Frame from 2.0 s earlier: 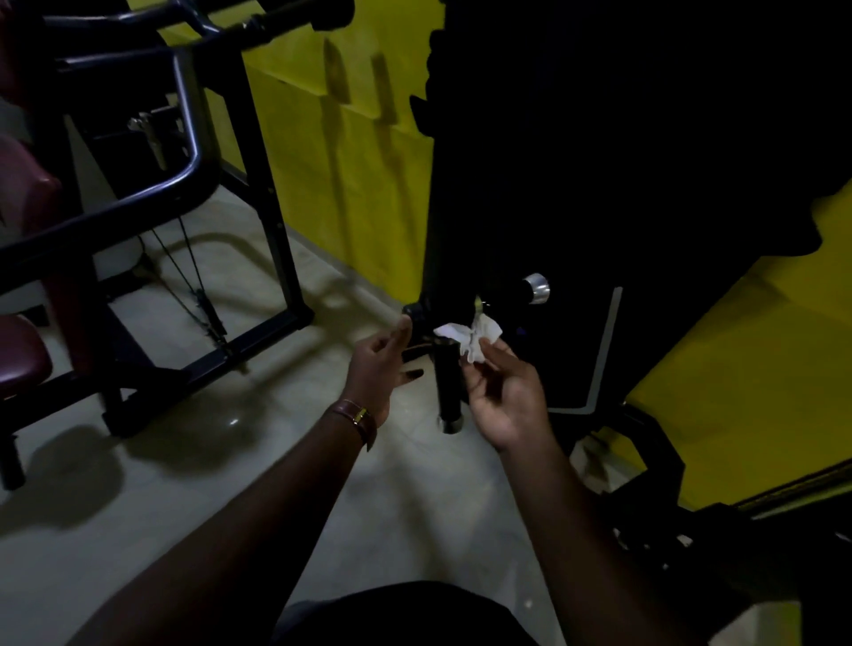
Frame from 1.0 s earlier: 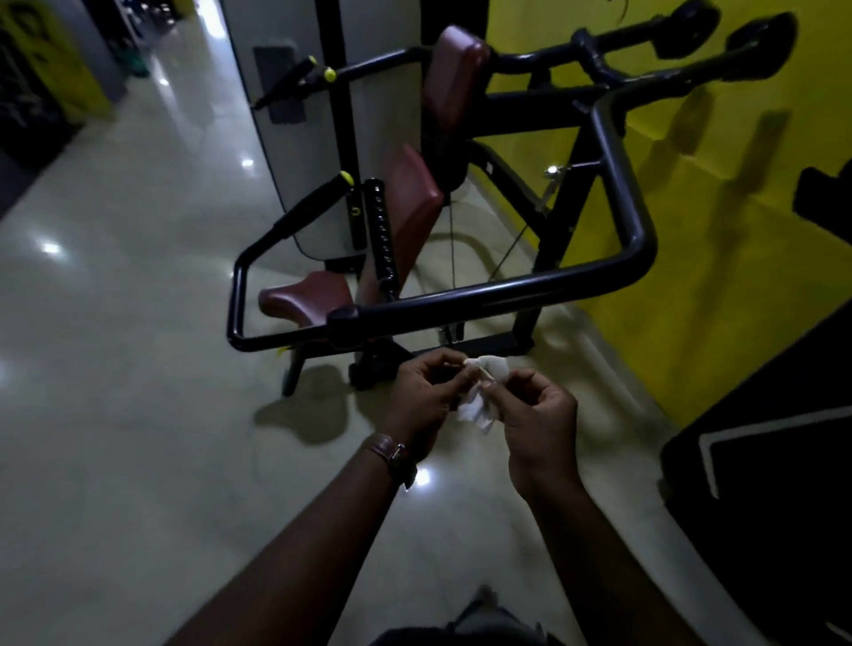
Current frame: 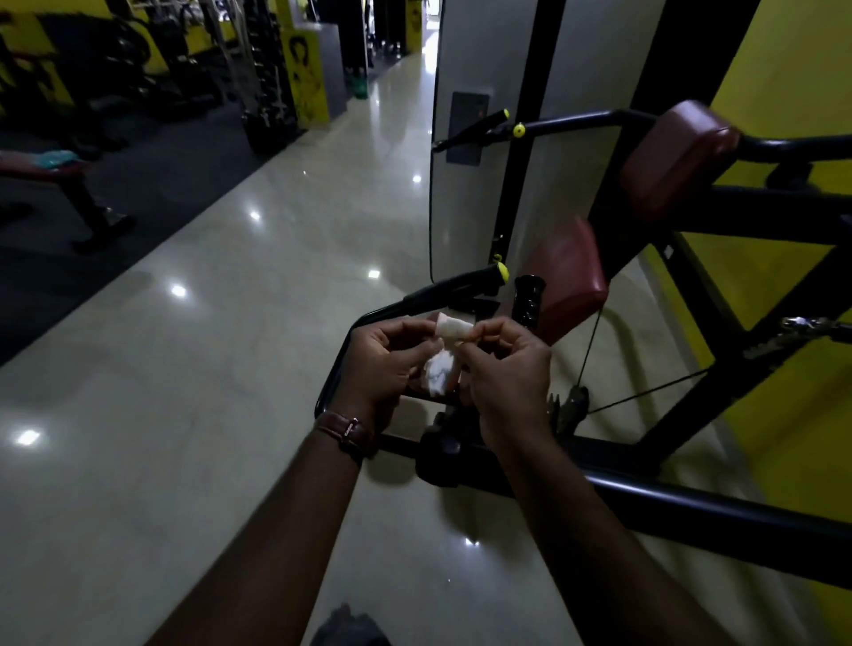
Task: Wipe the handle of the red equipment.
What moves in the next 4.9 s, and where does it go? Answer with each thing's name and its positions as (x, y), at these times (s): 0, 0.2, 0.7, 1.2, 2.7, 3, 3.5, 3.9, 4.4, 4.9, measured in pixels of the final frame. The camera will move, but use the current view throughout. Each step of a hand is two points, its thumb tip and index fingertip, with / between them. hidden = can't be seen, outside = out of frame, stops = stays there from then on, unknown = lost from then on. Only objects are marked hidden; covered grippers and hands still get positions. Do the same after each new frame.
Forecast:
crumpled white tissue: (445, 354) (429, 340) (410, 284) (428, 282) (435, 274) (426, 274) (464, 283) (460, 307) (473, 286) (421, 286)
left hand: (440, 344)/(438, 331) (420, 327)/(420, 320) (401, 296)/(415, 286) (398, 293)/(413, 288) (428, 290)/(439, 283) (428, 289)/(436, 285) (425, 287)/(431, 283) (426, 286)/(432, 284) (425, 287)/(431, 287) (402, 300)/(421, 293)
right hand: (452, 334)/(459, 336) (431, 327)/(440, 306) (391, 306)/(404, 300) (418, 302)/(424, 284) (430, 290)/(435, 278) (439, 280)/(438, 274) (464, 282)/(486, 270) (455, 310)/(456, 298) (458, 296)/(452, 285) (423, 291)/(439, 284)

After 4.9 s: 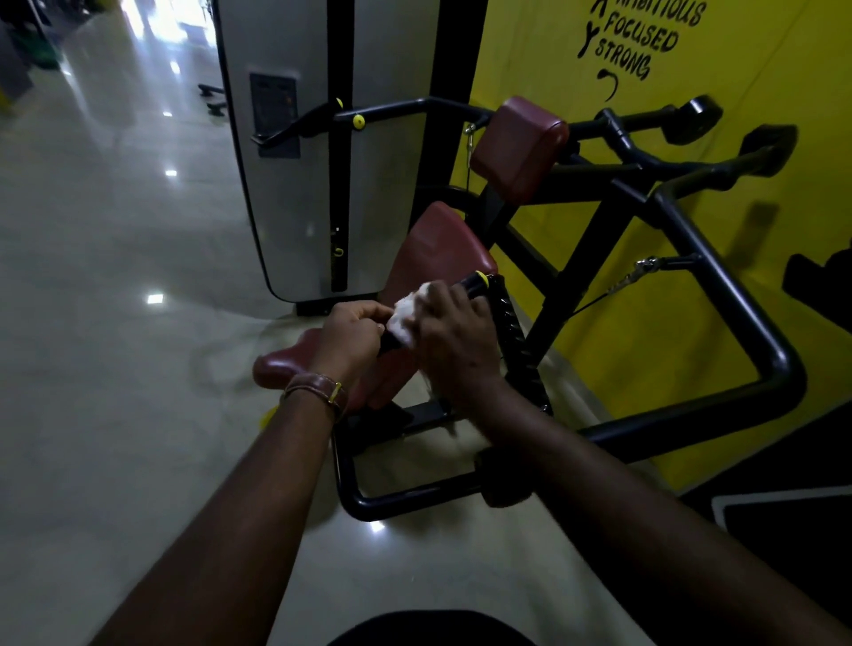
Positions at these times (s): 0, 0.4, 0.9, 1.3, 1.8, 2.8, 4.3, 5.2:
crumpled white tissue: (407, 316) (437, 294) (421, 308) (470, 283) (442, 323) (432, 296) (480, 280) (471, 294)
left hand: (379, 335)/(405, 322) (397, 318)/(409, 318) (379, 335)/(405, 322) (391, 322)/(407, 323) (394, 320)/(404, 323) (374, 335)/(399, 328) (407, 328)/(407, 312) (387, 329)/(395, 320)
right hand: (415, 320)/(426, 307) (444, 310)/(449, 281) (446, 315)/(436, 288) (482, 293)/(475, 277) (433, 335)/(431, 319) (453, 305)/(453, 285) (486, 285)/(462, 300) (472, 303)/(463, 294)

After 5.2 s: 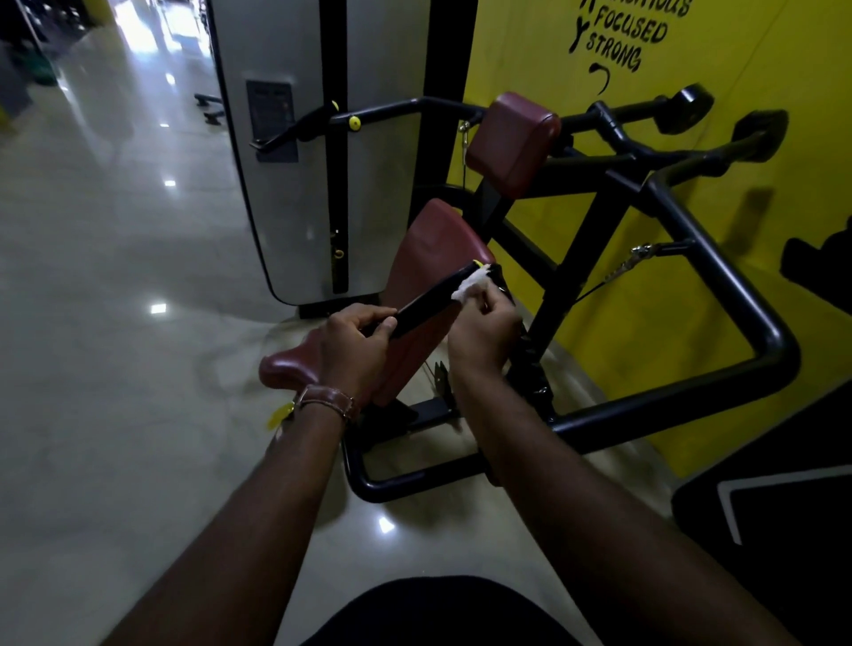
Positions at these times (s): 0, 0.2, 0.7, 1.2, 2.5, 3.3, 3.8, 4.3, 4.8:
crumpled white tissue: (470, 282) (444, 294) (417, 294) (483, 263) (545, 369) (515, 387) (528, 367) (538, 341) (528, 342)
left hand: (390, 320)/(397, 310) (386, 319)/(396, 309) (382, 322)/(390, 313) (406, 328)/(404, 316) (512, 392)/(522, 384) (516, 393)/(516, 376) (513, 393)/(519, 378) (528, 372)/(524, 377) (518, 373)/(520, 379)
right hand: (471, 291)/(462, 283) (440, 311)/(464, 284) (426, 313)/(420, 288) (489, 266)/(484, 251) (536, 373)/(540, 376) (537, 355)/(522, 363) (531, 362)/(530, 353) (527, 341)/(518, 352) (528, 341)/(508, 349)

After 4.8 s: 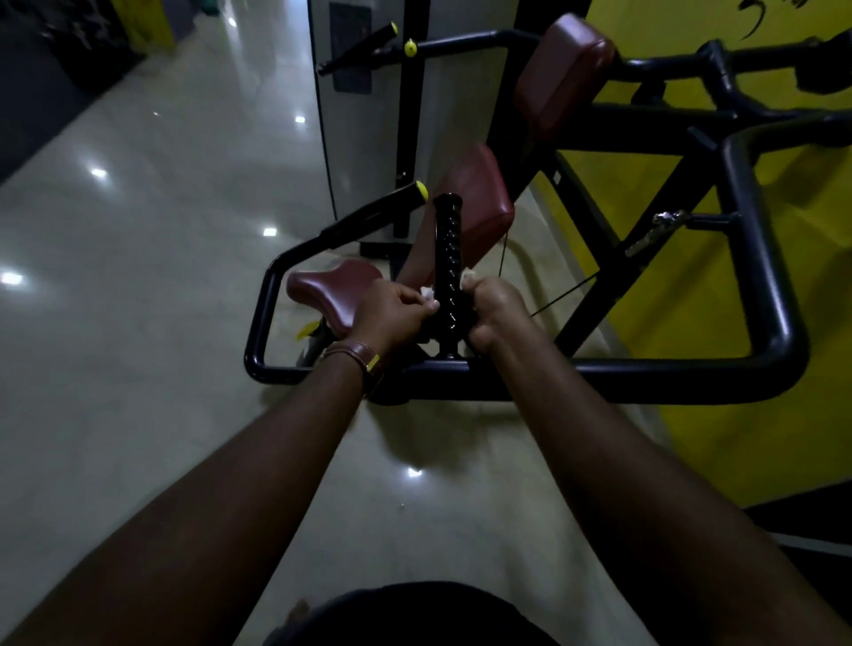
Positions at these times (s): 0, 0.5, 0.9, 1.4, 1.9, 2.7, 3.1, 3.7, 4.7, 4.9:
crumpled white tissue: (463, 281) (445, 272) (453, 255) (469, 258) (448, 261) (431, 265) (434, 255) (443, 242) (448, 218) (445, 222)
left hand: (435, 306)/(434, 313) (420, 306)/(430, 306) (434, 302)/(434, 309) (442, 288)/(443, 306) (420, 305)/(431, 308) (440, 298)/(440, 303) (441, 294)/(440, 304) (419, 310)/(433, 302) (432, 303)/(437, 302) (424, 304)/(430, 300)
right hand: (462, 280)/(442, 284) (450, 282)/(463, 261) (458, 279)/(454, 276) (463, 258)/(448, 264) (438, 280)/(445, 261) (460, 253)/(430, 255) (458, 255)/(438, 250) (446, 273)/(463, 243) (451, 234)/(461, 222) (441, 239)/(461, 218)

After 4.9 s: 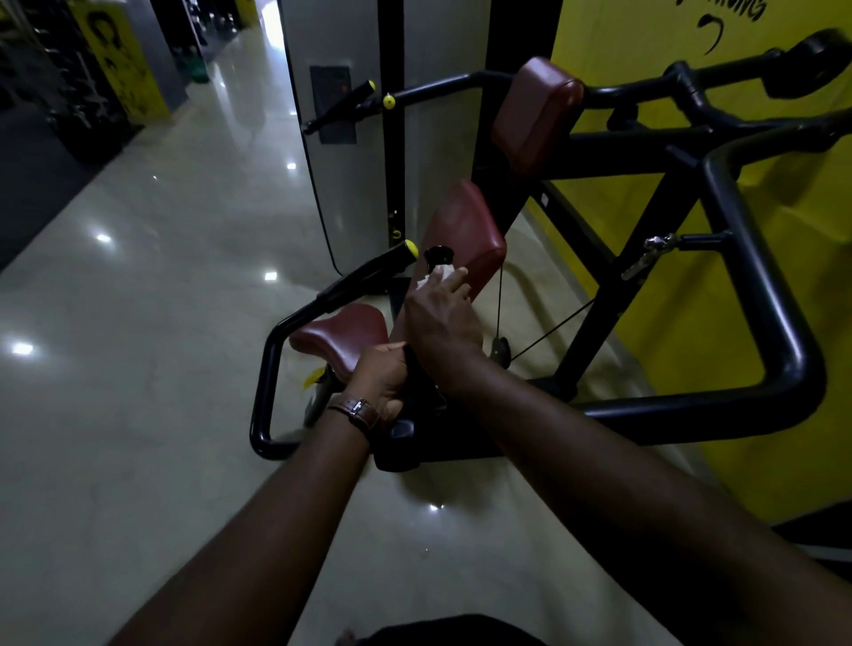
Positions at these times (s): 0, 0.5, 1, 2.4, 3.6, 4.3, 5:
crumpled white tissue: (438, 274) (432, 285) (453, 254) (426, 261) (430, 265) (436, 338) (433, 302)
left hand: (425, 359)/(431, 357) (440, 341)/(442, 348) (438, 346)/(439, 349) (432, 356)/(432, 356) (429, 362)/(430, 362) (431, 361)/(437, 354) (443, 346)/(439, 357)
right hand: (435, 292)/(453, 268) (449, 276)/(428, 277) (452, 262)/(443, 271) (434, 276)/(430, 248) (438, 286)/(443, 261) (448, 352)/(444, 320) (458, 273)/(431, 281)

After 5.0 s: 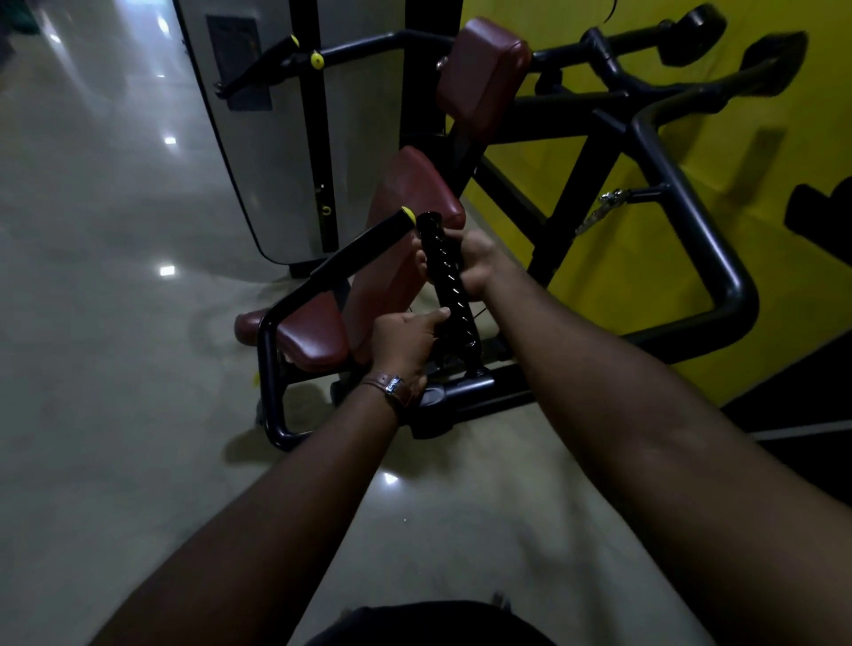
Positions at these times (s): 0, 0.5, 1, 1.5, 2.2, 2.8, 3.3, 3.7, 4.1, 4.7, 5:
crumpled white tissue: (432, 269) (425, 244) (447, 294) (458, 268) (458, 345) (459, 357) (326, 257) (103, 232) (85, 178) (156, 80) (192, 69)
left hand: (456, 310)/(447, 323) (435, 328)/(440, 333) (454, 329)/(453, 323) (452, 343)/(444, 346) (450, 362)/(450, 349) (451, 357)/(445, 350) (290, 257)/(314, 275) (85, 251)/(85, 248) (72, 195)/(69, 192) (152, 96)/(146, 91) (189, 79)/(189, 78)
right hand: (450, 239)/(425, 249) (440, 262)/(441, 240) (451, 300)/(450, 283) (458, 277)/(446, 298) (470, 353)/(460, 342) (473, 352)/(467, 354) (321, 269)/(308, 266) (117, 225)/(123, 233) (92, 175)/(99, 183) (156, 84)/(170, 81) (187, 75)/(207, 64)

